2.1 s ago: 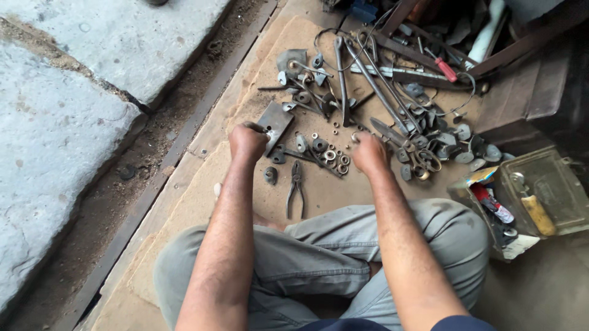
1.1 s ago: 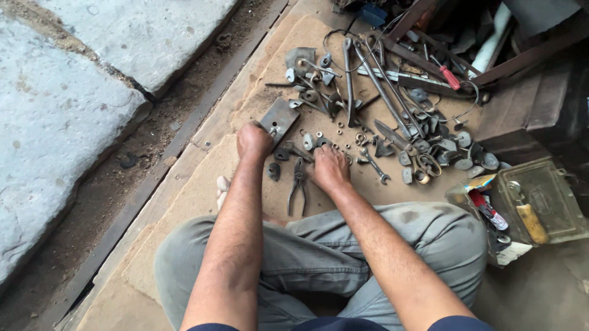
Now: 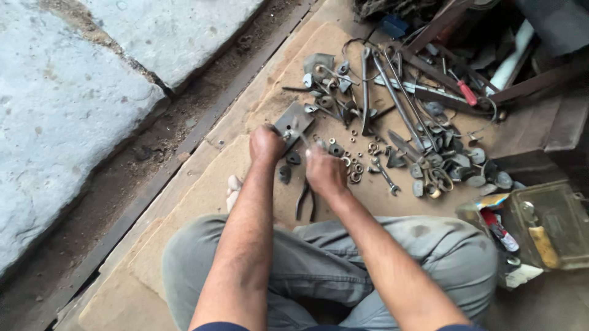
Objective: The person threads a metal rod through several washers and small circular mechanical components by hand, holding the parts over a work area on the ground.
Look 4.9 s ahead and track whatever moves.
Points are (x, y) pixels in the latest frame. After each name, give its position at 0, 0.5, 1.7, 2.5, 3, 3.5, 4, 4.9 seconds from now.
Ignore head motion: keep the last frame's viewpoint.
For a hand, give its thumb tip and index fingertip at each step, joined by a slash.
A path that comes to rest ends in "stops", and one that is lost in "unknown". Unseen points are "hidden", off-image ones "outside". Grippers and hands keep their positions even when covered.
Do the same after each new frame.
dark open-ended wrench: (303, 137) (309, 145) (318, 181) stops
small metal bolt: (285, 134) (288, 138) (305, 129) (314, 125) (318, 124) (348, 139) (358, 134) (351, 142)
dark round washer: hidden hidden (292, 126) (302, 121) (300, 121) (289, 118) (277, 115) (278, 118)
left hand: (275, 138)/(278, 133) (277, 140)/(281, 136) (302, 133)/(301, 130) (316, 132)/(316, 126) (313, 131)/(311, 129) (296, 128)/(295, 120) (297, 119)/(281, 117) (294, 123)/(280, 118)
right hand: (310, 152)/(313, 154) (307, 154)/(312, 143) (322, 140)/(321, 130) (321, 126)/(319, 123) (327, 125)/(327, 122) (356, 140)/(357, 136) (362, 135)/(363, 131) (353, 143)/(354, 139)

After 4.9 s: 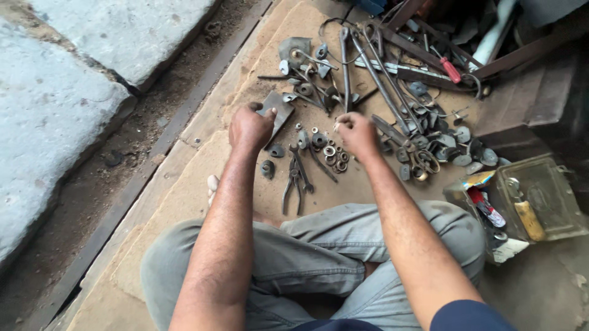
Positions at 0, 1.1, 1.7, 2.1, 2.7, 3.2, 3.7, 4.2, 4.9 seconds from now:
gray curved metal plate: (386, 147) (386, 147) (386, 147) (365, 128) (331, 115) (331, 111) (330, 108) (327, 105) (293, 101)
small metal bolt: (337, 125) (387, 120) hidden hidden (339, 119) (324, 113) (321, 106) (320, 103) hidden
dark round washer: (257, 107) (258, 111) (261, 110) (278, 109) (316, 119) hidden hidden hidden hidden
left hand: (274, 111)/(259, 107) (277, 119)/(261, 111) (280, 119)/(265, 109) (297, 117)/(283, 105) (325, 126)/(325, 127) (317, 116)/(325, 116) (313, 112)/(319, 96) (311, 109)/(318, 98) (283, 95)/(287, 96)
right hand: (339, 126)/(340, 122) (391, 121)/(389, 118) (403, 132)/(412, 136) (377, 130)/(380, 135) (342, 126)/(343, 117) (349, 120)/(350, 115) (347, 125)/(348, 120) (344, 125)/(346, 122) (315, 178)/(318, 175)

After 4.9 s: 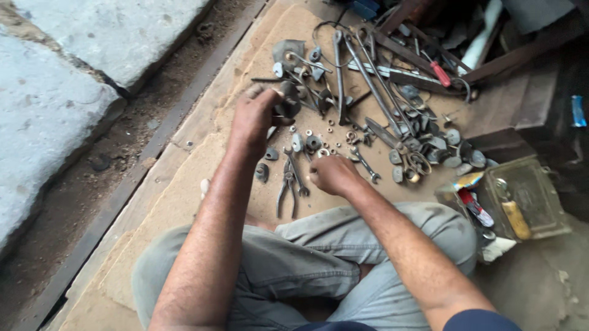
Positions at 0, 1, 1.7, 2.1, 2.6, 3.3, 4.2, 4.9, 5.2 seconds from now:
metal pliers: (288, 187) (286, 181) (319, 121) (308, 122) (302, 131) (298, 141) (309, 136) (311, 128) (307, 127)
gray curved metal plate: (288, 99) (285, 103) (275, 103) (276, 101) (282, 105) hidden (294, 125) (289, 97) (287, 110)
left hand: (278, 94)/(282, 95) (272, 85)/(285, 86) (255, 74)/(283, 84) (257, 77)/(282, 85) (267, 86)/(285, 88) (287, 92)/(293, 90) (290, 100)/(296, 126) (305, 99)/(286, 95) (276, 86)/(283, 124)
right hand: (310, 176)/(313, 173) (288, 196)/(298, 190) (323, 161)/(315, 144) (308, 165)/(298, 146) (302, 159)/(304, 121) (293, 161)/(299, 137) (309, 145)/(318, 126) (309, 146)/(309, 138) (306, 149)/(307, 141)

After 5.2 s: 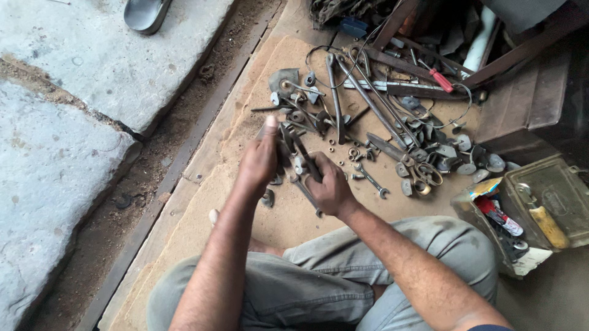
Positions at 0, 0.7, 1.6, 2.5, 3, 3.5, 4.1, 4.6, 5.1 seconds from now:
metal pliers: (305, 154) (308, 157) (304, 154) (304, 219) stops
gray curved metal plate: (285, 140) (288, 133) (284, 135) (288, 134) (304, 147) (305, 147) (304, 146) (303, 146) (301, 140)
left hand: (271, 121)/(284, 153) (305, 141)/(281, 108) (274, 122)/(285, 144) (293, 150)/(288, 123) (309, 162)/(301, 142) (310, 160)/(304, 141) (308, 159)/(303, 143) (307, 160)/(300, 142) (309, 153)/(301, 138)
right hand: (308, 174)/(308, 166) (309, 173)/(308, 167) (306, 175)/(306, 169) (314, 150)/(312, 149) (318, 154)/(314, 149) (316, 150)/(310, 150) (316, 149)/(311, 145) (322, 149)/(318, 138) (330, 148)/(319, 137)

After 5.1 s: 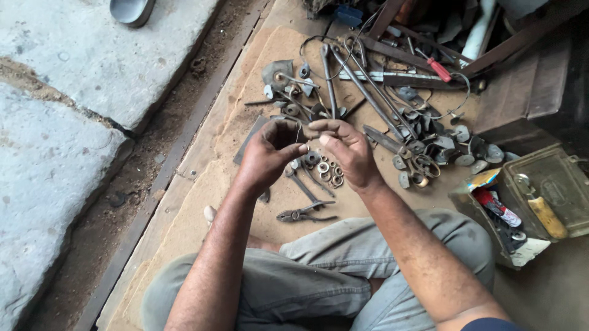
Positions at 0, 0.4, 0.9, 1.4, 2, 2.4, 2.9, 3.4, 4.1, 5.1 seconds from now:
gray curved metal plate: (298, 133) (298, 137) (292, 134) (291, 139) stops
left hand: (306, 147)/(297, 131) (305, 151)/(298, 135) (297, 152)/(290, 134) (299, 153)/(290, 131) (300, 155)/(290, 135) (298, 155)/(289, 138) (300, 156)/(289, 138) (297, 154)/(286, 137) stops
right hand: (327, 141)/(316, 130) (312, 140)/(307, 135) (314, 144)/(305, 137) (315, 135)/(310, 131) (310, 140)/(304, 135) (306, 148)/(302, 143) (311, 142)/(307, 139) (313, 145)/(311, 140) (308, 146)/(306, 141) (314, 142)/(310, 137)

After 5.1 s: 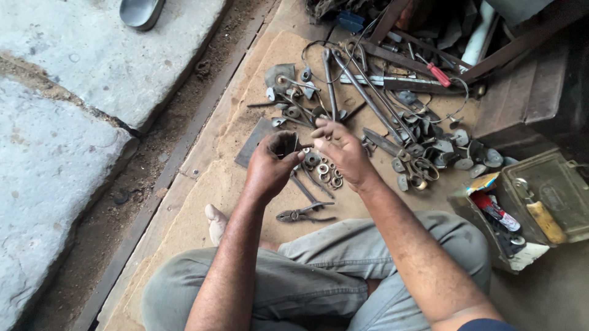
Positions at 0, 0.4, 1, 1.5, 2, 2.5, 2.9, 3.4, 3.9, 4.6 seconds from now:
gray curved metal plate: (295, 142) (296, 141) (297, 142) (298, 143) (301, 145) (302, 145) (278, 131) (259, 122) stops
small metal nut: (315, 145) (315, 145) (316, 146) (309, 146) (315, 143) (321, 141) (326, 139) (330, 143) (331, 142) hidden
left hand: (303, 156)/(291, 135) (303, 154)/(293, 137) (302, 154)/(292, 135) (304, 156)/(294, 137) (308, 159)/(297, 136) (310, 161)/(301, 136) (290, 145)/(275, 126) (274, 131)/(256, 117) (275, 132)/(256, 117) (253, 126)/(260, 119)
right hand: (319, 144)/(316, 138) (315, 150)/(312, 141) (322, 147)/(317, 138) (316, 144)/(309, 146) (311, 152)/(306, 149) (312, 156)/(308, 149) (330, 146)/(323, 140) (330, 152)/(331, 148) (328, 151)/(331, 146) (319, 179)/(318, 175)

